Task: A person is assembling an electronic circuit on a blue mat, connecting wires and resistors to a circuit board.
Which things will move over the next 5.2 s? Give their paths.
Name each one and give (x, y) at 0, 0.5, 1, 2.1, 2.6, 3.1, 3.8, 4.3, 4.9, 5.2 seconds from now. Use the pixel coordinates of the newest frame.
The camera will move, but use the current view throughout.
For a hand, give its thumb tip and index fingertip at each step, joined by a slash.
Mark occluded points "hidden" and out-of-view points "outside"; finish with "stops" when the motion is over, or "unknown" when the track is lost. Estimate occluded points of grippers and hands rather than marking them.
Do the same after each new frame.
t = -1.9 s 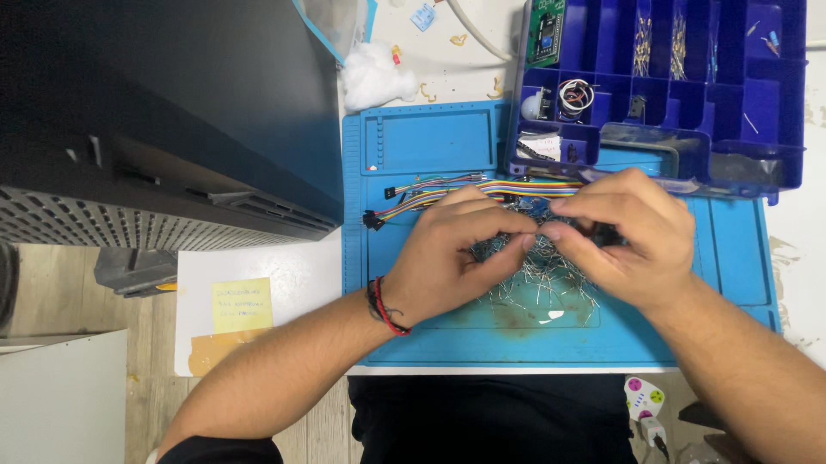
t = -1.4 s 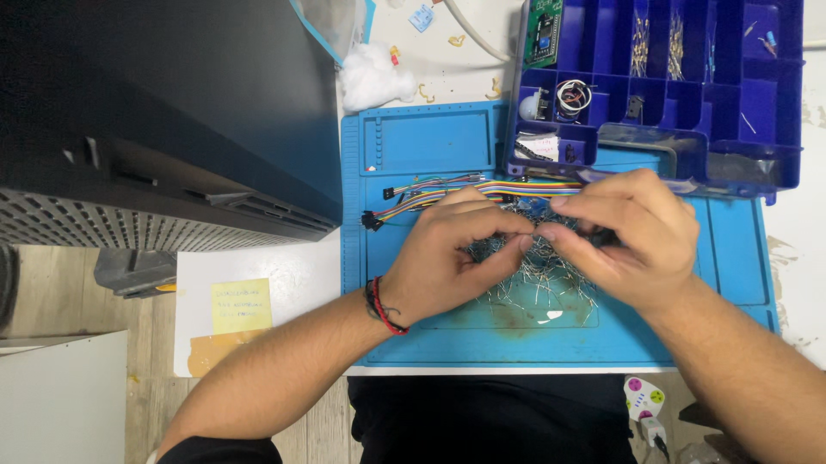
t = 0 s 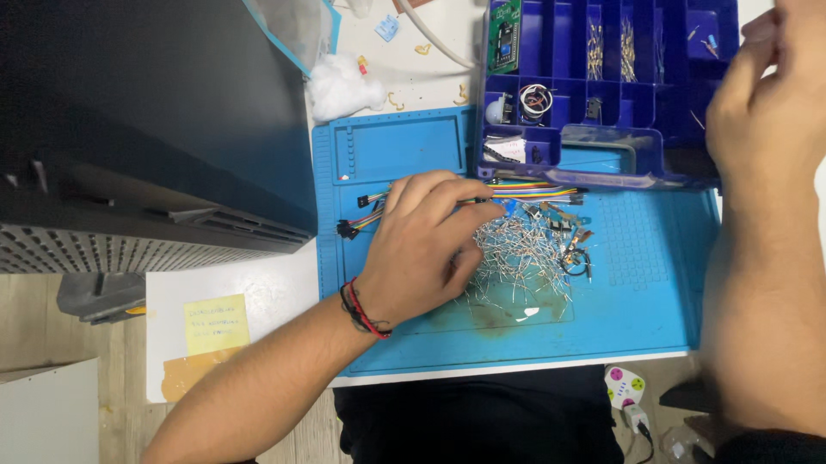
left hand: (463, 239)/(497, 213) (485, 241)/(485, 241) (495, 232)/(498, 233) (499, 243)/(497, 246) (502, 244)/(498, 247) (500, 247)/(497, 244) (499, 247)/(499, 247) (494, 243)/(491, 240) (495, 241)/(494, 236) (500, 245)/(501, 229)
right hand: (774, 31)/(756, 18) (623, 146)/(647, 148) (526, 237)/(540, 200) (509, 245)/(517, 238) (506, 250)/(516, 242) (504, 246)/(516, 244) (505, 250)/(517, 241) (511, 246)/(524, 237) stops

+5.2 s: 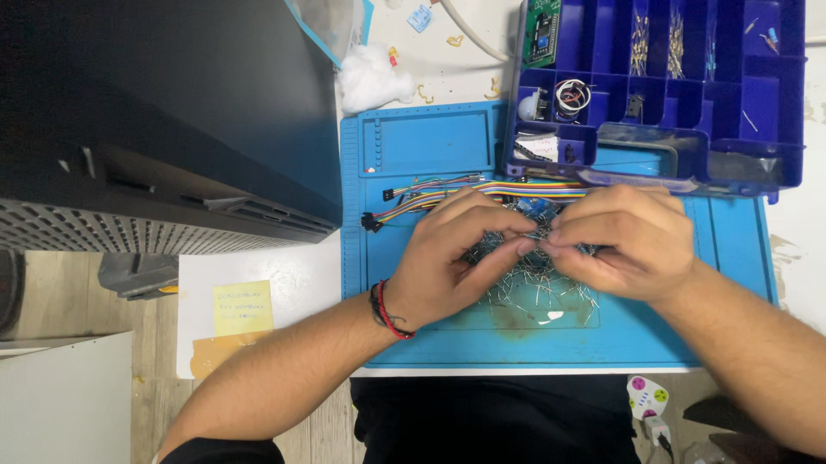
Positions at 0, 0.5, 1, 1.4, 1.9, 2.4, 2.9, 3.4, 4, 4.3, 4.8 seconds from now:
left hand: (530, 246)/(533, 229) (521, 236)/(523, 236) (534, 247)/(530, 236) (534, 254)/(536, 248) (529, 246)/(529, 240) (523, 235)/(520, 235) (512, 241)/(529, 241) (512, 237)/(525, 234) (503, 225)/(524, 225) (516, 234)/(533, 234) (518, 235)/(534, 231)
right hand: (547, 247)/(555, 237) (563, 235)/(578, 231) (545, 238)/(556, 232) (533, 240)/(532, 238) (533, 249)/(553, 231) (537, 240)/(547, 232) (528, 252)/(541, 241) (534, 250)/(539, 242) (549, 251)/(566, 231) (540, 245)/(543, 237) (546, 241)/(550, 236)

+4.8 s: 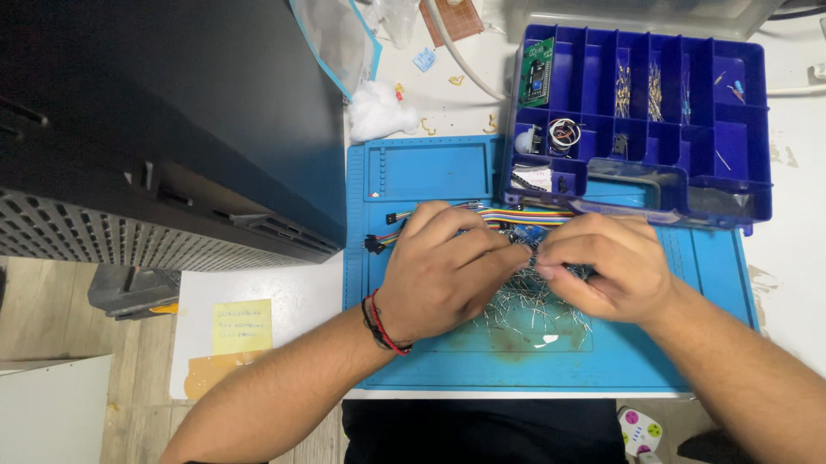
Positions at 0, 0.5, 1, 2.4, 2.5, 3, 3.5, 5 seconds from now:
small resistor with wire leads: (534, 256) (540, 243) (702, 79) hidden hidden hidden hidden hidden
left hand: (515, 257)/(529, 254) (515, 250)/(519, 242) (518, 244)/(512, 242) (520, 257)/(520, 249) (518, 255)/(516, 256) (529, 265)/(528, 250) stops
right hand: (540, 264)/(544, 259) (557, 240)/(565, 240) (724, 100)/(728, 108) (533, 254)/(537, 248) (532, 256)/(532, 244) (539, 251)/(542, 244) (530, 251)/(536, 251) (536, 256)/(543, 248)

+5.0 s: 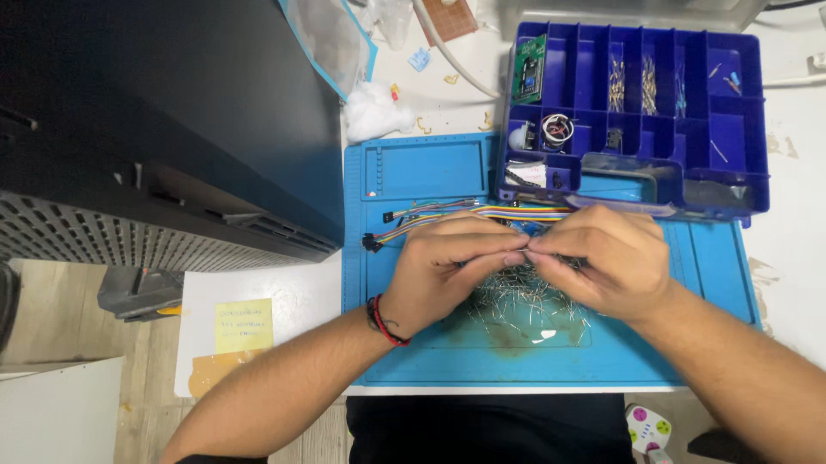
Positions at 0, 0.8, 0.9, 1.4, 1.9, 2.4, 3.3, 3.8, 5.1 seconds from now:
small resistor with wire leads: (527, 250) (528, 257) (529, 257) (530, 259) (530, 262) (529, 258) (526, 260) (525, 260) (647, 95)
left hand: (519, 261)/(527, 245) (513, 265)/(524, 258) (514, 263)/(525, 260) (514, 265)/(528, 259) (514, 266)/(528, 260) (511, 263)/(521, 256) (507, 262)/(517, 256) (503, 260)/(513, 257) (516, 284)/(533, 247)
right hand: (531, 252)/(537, 245) (529, 261)/(539, 253) (532, 259)/(540, 249) (531, 264)/(541, 258) (533, 263)/(542, 255) (538, 262)/(544, 252) (532, 266)/(541, 258) (535, 267)/(541, 260) (665, 101)/(657, 98)

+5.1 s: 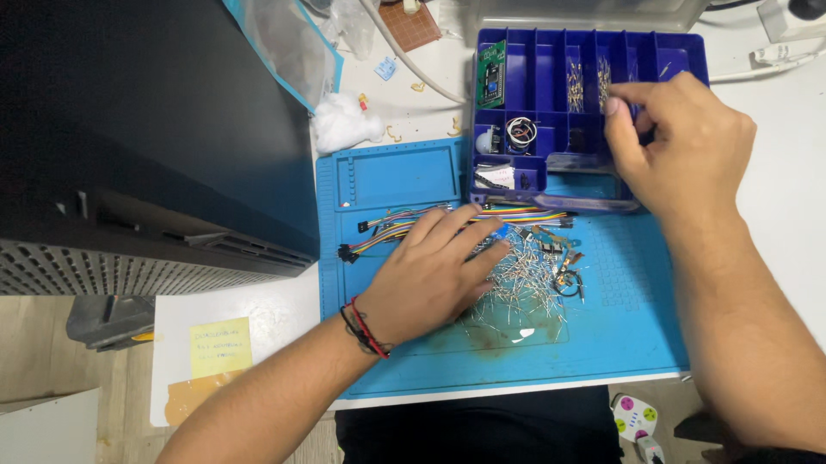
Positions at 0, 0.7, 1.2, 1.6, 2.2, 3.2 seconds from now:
left hand: (491, 284)/(504, 246) (486, 277)/(477, 266) (479, 266)/(469, 266) (481, 269)/(481, 250) (484, 264)/(493, 260) (491, 265)/(498, 258)
right hand: (620, 98)/(613, 96) (524, 298)/(513, 260) (511, 273)/(502, 249) (503, 258)/(513, 259) (504, 261)/(510, 256) (502, 263)/(508, 262)

